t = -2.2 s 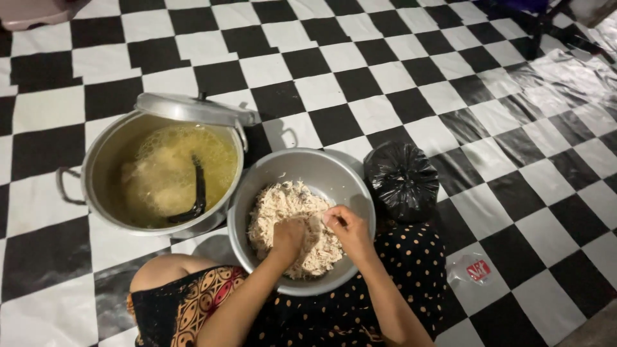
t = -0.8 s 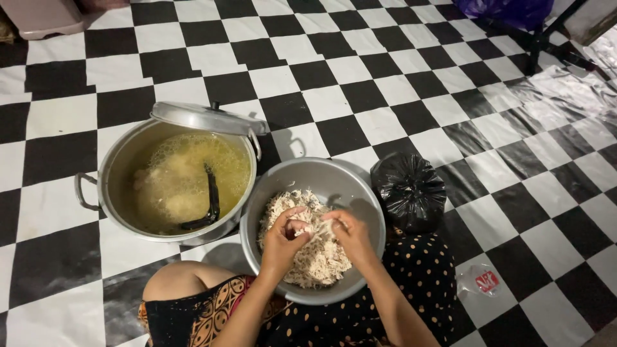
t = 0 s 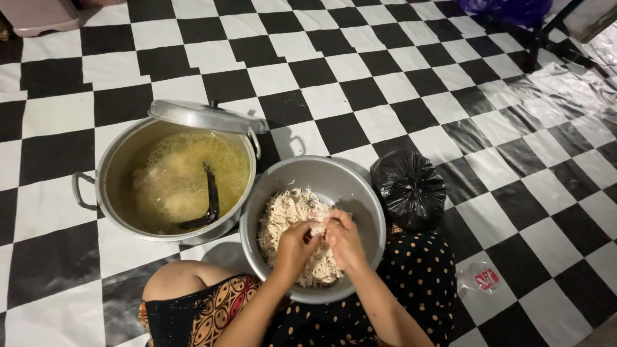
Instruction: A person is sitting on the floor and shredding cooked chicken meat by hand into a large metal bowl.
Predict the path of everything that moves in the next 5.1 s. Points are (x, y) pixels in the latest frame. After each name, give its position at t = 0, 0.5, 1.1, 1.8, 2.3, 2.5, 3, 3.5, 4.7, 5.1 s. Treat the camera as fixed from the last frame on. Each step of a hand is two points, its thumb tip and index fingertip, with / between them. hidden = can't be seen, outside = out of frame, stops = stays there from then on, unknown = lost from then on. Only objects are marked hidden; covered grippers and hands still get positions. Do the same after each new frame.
piece of cooked chicken: (317, 227) (311, 225) (303, 225) (308, 226) (307, 229) (305, 227) (308, 227) (307, 224) (311, 231) (312, 231)
left hand: (320, 237)/(319, 226) (306, 230)/(306, 222) (308, 233)/(304, 217) (308, 234)/(306, 222) (309, 235)/(304, 222) (309, 237)/(305, 221) (305, 234)/(305, 220) (306, 229)/(301, 217) (312, 236)/(298, 209) (311, 239)/(300, 208)
right hand: (327, 219)/(329, 212) (327, 221)/(323, 213) (318, 233)/(315, 223) (317, 226)/(314, 219) (317, 231)/(313, 219) (328, 222)/(321, 215) (316, 230)/(316, 222) (324, 225)/(321, 219) stops

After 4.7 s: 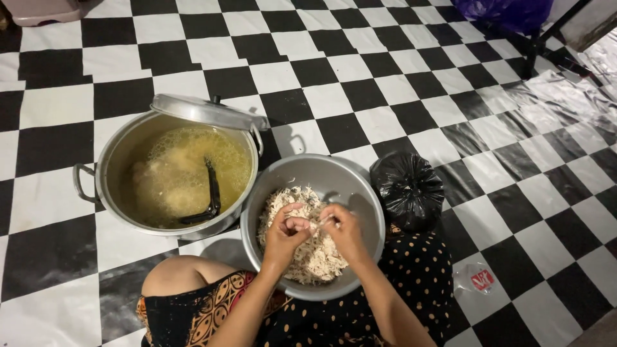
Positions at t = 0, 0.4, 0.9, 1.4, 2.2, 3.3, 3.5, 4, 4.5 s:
piece of cooked chicken: (314, 227) (316, 226) (311, 224) (323, 206) (319, 227) (322, 227) (322, 226) (326, 227) (322, 222)
left hand: (316, 232)/(302, 204) (315, 234)/(305, 204) (310, 227)/(293, 198) (306, 251)/(306, 246) (321, 232)/(312, 233) (319, 227)/(306, 207) (323, 232)/(310, 208) (323, 232)/(305, 194) (327, 236)/(319, 221)
right hand: (327, 221)/(320, 217) (324, 221)/(320, 216) (317, 231)/(314, 221) (322, 208)/(318, 202) (328, 230)/(324, 221) (322, 235)/(320, 224) (322, 232)/(319, 218) (333, 228)/(324, 226) (333, 220)/(318, 209)

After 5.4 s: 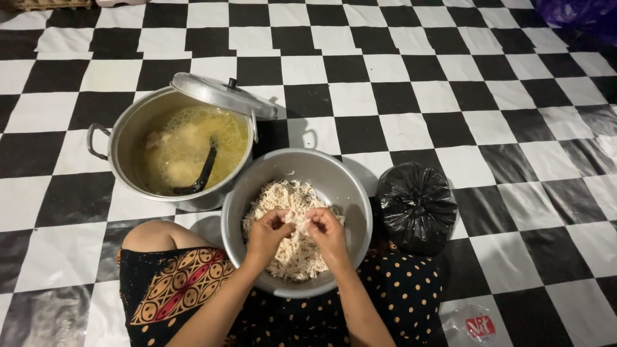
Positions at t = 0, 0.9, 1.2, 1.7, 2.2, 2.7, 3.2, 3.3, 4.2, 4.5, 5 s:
left hand: (294, 227)/(289, 217) (291, 228)/(291, 218) (297, 231)/(294, 219) (296, 226)/(294, 223) (294, 231)/(293, 225) (297, 233)/(294, 225) (294, 227)/(294, 227) (295, 228)/(295, 228) (298, 228)/(296, 227) (295, 229)/(298, 224) (302, 221)/(301, 216)

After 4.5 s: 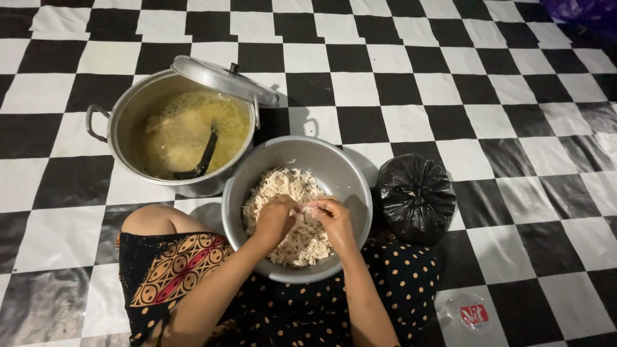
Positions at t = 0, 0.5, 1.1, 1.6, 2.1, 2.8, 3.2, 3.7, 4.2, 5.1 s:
left hand: (293, 218)/(296, 213) (300, 210)/(299, 205) (295, 218)/(294, 209) (296, 216)/(293, 204) (296, 218)/(294, 201) (300, 218)/(297, 198) (290, 225)/(294, 225) (299, 213)/(299, 213) (300, 216)/(298, 208) (295, 212)/(301, 205)

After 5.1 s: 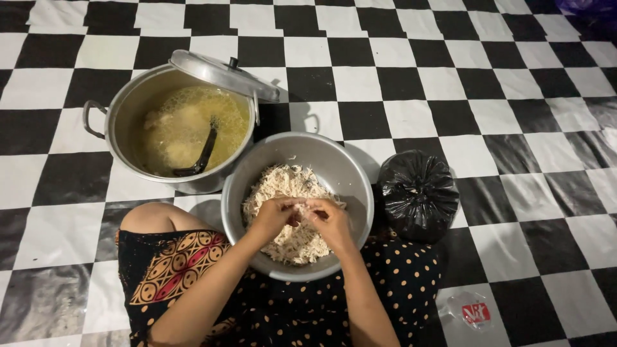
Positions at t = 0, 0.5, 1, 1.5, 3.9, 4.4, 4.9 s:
piece of cooked chicken: (301, 206) (302, 204) (304, 209) (314, 212) (300, 194) (290, 199) (283, 187)
left hand: (294, 209)/(300, 202) (302, 212)/(299, 198) (299, 213)/(300, 191) (289, 228)/(289, 225) unknown
right hand: (309, 214)/(309, 204) (307, 211)/(307, 204) (308, 213)/(304, 206) (316, 217)/(310, 211) (298, 200)/(300, 198) (294, 206)/(292, 203) (286, 195)/(277, 188)

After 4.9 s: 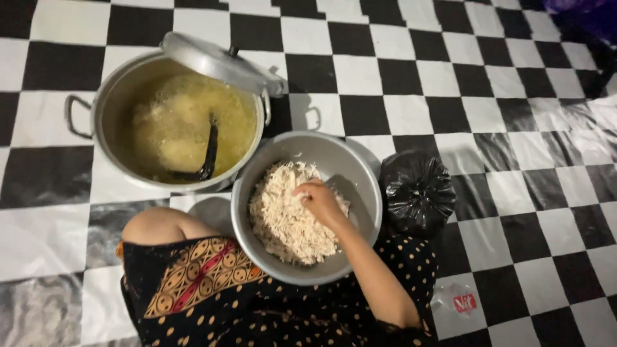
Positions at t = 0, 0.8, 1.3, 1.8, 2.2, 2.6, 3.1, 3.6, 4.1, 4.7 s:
piece of cooked chicken: (299, 194) (306, 204) (307, 206) (307, 206) (305, 207) stops
left hand: outside (306, 216)/(303, 208) (306, 212)/(304, 201) (306, 217)/(305, 202) (304, 215)/(305, 192) (306, 216)/(301, 188) (306, 219)/(299, 185) (301, 217)/(295, 183) (299, 213)/(292, 180) (303, 217)/(295, 180)
right hand: (303, 202)/(293, 195) (309, 209)/(311, 198) (313, 211)/(314, 200) (319, 214)/(316, 205) (312, 215)/(315, 204) (314, 215)/(316, 207) (318, 215)/(315, 206) (326, 210)/(318, 203) (319, 210)/(314, 202) (310, 211)/(309, 203)

